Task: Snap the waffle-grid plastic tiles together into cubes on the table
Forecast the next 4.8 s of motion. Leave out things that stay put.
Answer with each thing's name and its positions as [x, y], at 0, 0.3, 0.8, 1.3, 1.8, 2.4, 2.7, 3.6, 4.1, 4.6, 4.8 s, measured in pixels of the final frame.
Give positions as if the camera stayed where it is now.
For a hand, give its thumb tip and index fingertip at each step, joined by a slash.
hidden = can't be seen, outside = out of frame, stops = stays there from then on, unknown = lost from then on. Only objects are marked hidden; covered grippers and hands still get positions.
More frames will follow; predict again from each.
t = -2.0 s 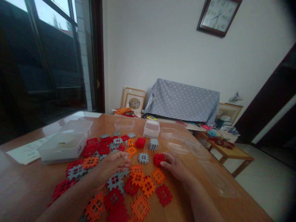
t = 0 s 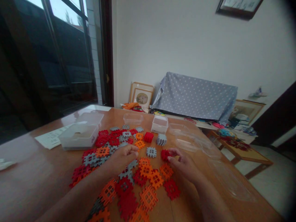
orange waffle tile: [146, 170] [146, 170] [143, 167] [138, 150] [137, 146] [129, 142] [135, 145] [145, 155] [147, 161] [157, 156] [168, 154]
left hand: [139, 153]/[139, 151] [143, 171]/[148, 161] [142, 174]/[151, 160] [136, 151]/[136, 145] [133, 146]/[132, 141] [127, 145]/[126, 138] [134, 150]/[132, 140] [144, 159]/[140, 156] [144, 160]/[145, 159] [144, 159]/[146, 156] [146, 167]/[151, 159]
right hand: [169, 158]/[167, 151] [158, 183]/[154, 168] [156, 188]/[147, 167] [149, 182]/[148, 156] [148, 180]/[145, 161] [148, 175]/[145, 161] [148, 170]/[146, 157] [153, 158]/[152, 164] [151, 171]/[150, 153] [159, 165]/[160, 154] [170, 159]/[171, 154]

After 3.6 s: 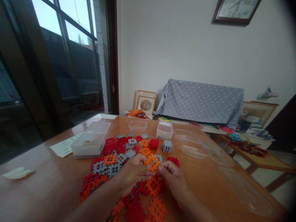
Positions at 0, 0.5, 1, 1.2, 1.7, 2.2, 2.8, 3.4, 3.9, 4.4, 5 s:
orange waffle tile: [152, 163] [154, 169] [164, 164] [175, 161] [172, 167] [162, 177] [158, 180] [158, 180] [158, 180] hidden hidden
orange waffle tile: [154, 186] [154, 186] [154, 186] [154, 186] [149, 182] [137, 168] [139, 161] [140, 154] [146, 164] [152, 169] [160, 177]
left hand: [152, 167]/[147, 164] [151, 168]/[152, 167] [151, 167]/[153, 164] [154, 175]/[158, 167] [147, 191]/[158, 186] [137, 173]/[142, 169] [134, 159]/[133, 162] [137, 152]/[137, 153] [142, 162]/[144, 155] [148, 168]/[150, 161] [145, 157]/[144, 156]
right hand: [160, 166]/[160, 172] [158, 179]/[157, 161] [167, 173]/[167, 161] [177, 167]/[178, 161] [174, 174]/[174, 168] [166, 185]/[165, 173] [165, 185]/[164, 171] [172, 177]/[172, 178] [159, 179]/[156, 174] [156, 180]/[156, 162] [166, 184]/[164, 170]

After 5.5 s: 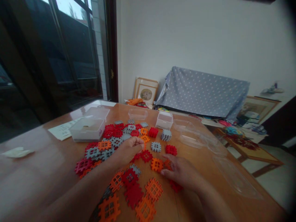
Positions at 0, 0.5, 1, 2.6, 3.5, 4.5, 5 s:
orange waffle tile: [154, 189] hidden hidden [156, 182] [151, 154] [157, 162] [157, 164]
right hand: [164, 174]/[161, 158] [146, 218]/[140, 187] [147, 216]/[145, 186] [160, 192]/[156, 186] [162, 155]/[159, 150] [161, 169]/[160, 157] [160, 173]/[159, 159]

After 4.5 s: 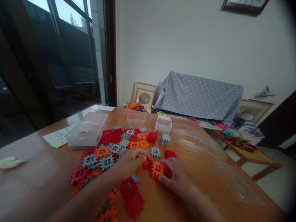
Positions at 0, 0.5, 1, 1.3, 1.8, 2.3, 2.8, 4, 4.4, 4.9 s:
orange waffle tile: [171, 171] [171, 171] [171, 171] [171, 171] [171, 171] [171, 170] [172, 161] [148, 152] [133, 148] [132, 148]
left hand: [147, 158]/[147, 157] [145, 165]/[149, 161] [143, 168]/[146, 166] [144, 168]/[143, 167] [144, 170]/[147, 161] [143, 161]/[147, 155] [149, 159]/[151, 157] [144, 150]/[143, 157] [130, 141]/[131, 145] [129, 143]/[130, 146]
right hand: [161, 177]/[160, 163] [160, 180]/[159, 165] [158, 180]/[158, 166] [159, 178]/[158, 166] [167, 172]/[165, 161] [169, 177]/[174, 169] [176, 161]/[178, 170] [161, 167]/[160, 159] [162, 166]/[160, 162] [162, 166]/[160, 164]

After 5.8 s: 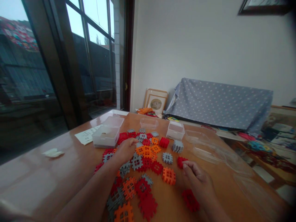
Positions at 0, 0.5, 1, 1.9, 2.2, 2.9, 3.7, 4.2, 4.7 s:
orange waffle tile: [141, 150] [147, 152] [146, 150] [146, 150] [146, 150] hidden hidden hidden hidden
solid red tile: hidden hidden hidden hidden hidden hidden [151, 154] [151, 153] [146, 144]
left hand: [136, 145]/[139, 143] [142, 149]/[145, 148] [146, 161]/[144, 146] [140, 150]/[140, 151] [139, 151]/[140, 151] unknown
right hand: [185, 165]/[183, 165] [193, 172]/[191, 172] [176, 165]/[173, 162] [149, 168]/[152, 166] [135, 170]/[147, 160] [149, 164]/[147, 161] [153, 158]/[151, 150] [151, 159]/[150, 147] [154, 160]/[154, 145]

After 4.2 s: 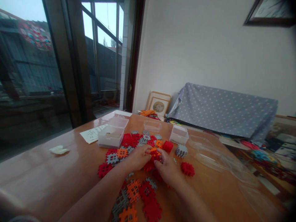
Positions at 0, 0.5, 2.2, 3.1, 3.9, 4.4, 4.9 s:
solid red tile: [155, 155] [151, 146] [149, 151] [152, 150] [164, 162] [168, 164] [173, 162]
orange waffle tile: [154, 150] [158, 154] [158, 152] [159, 155] hidden hidden hidden
left hand: [150, 157]/[154, 150] [147, 151]/[147, 152] [151, 146]/[149, 145] [150, 150]/[151, 143] [163, 162]/[164, 155] [166, 162]/[166, 156] [163, 157]/[162, 153]
right hand: [156, 162]/[155, 149] [159, 163]/[159, 147] [159, 160]/[161, 151] [162, 161]/[161, 153] [167, 171]/[168, 155] [171, 174]/[169, 159] [173, 170]/[174, 156]

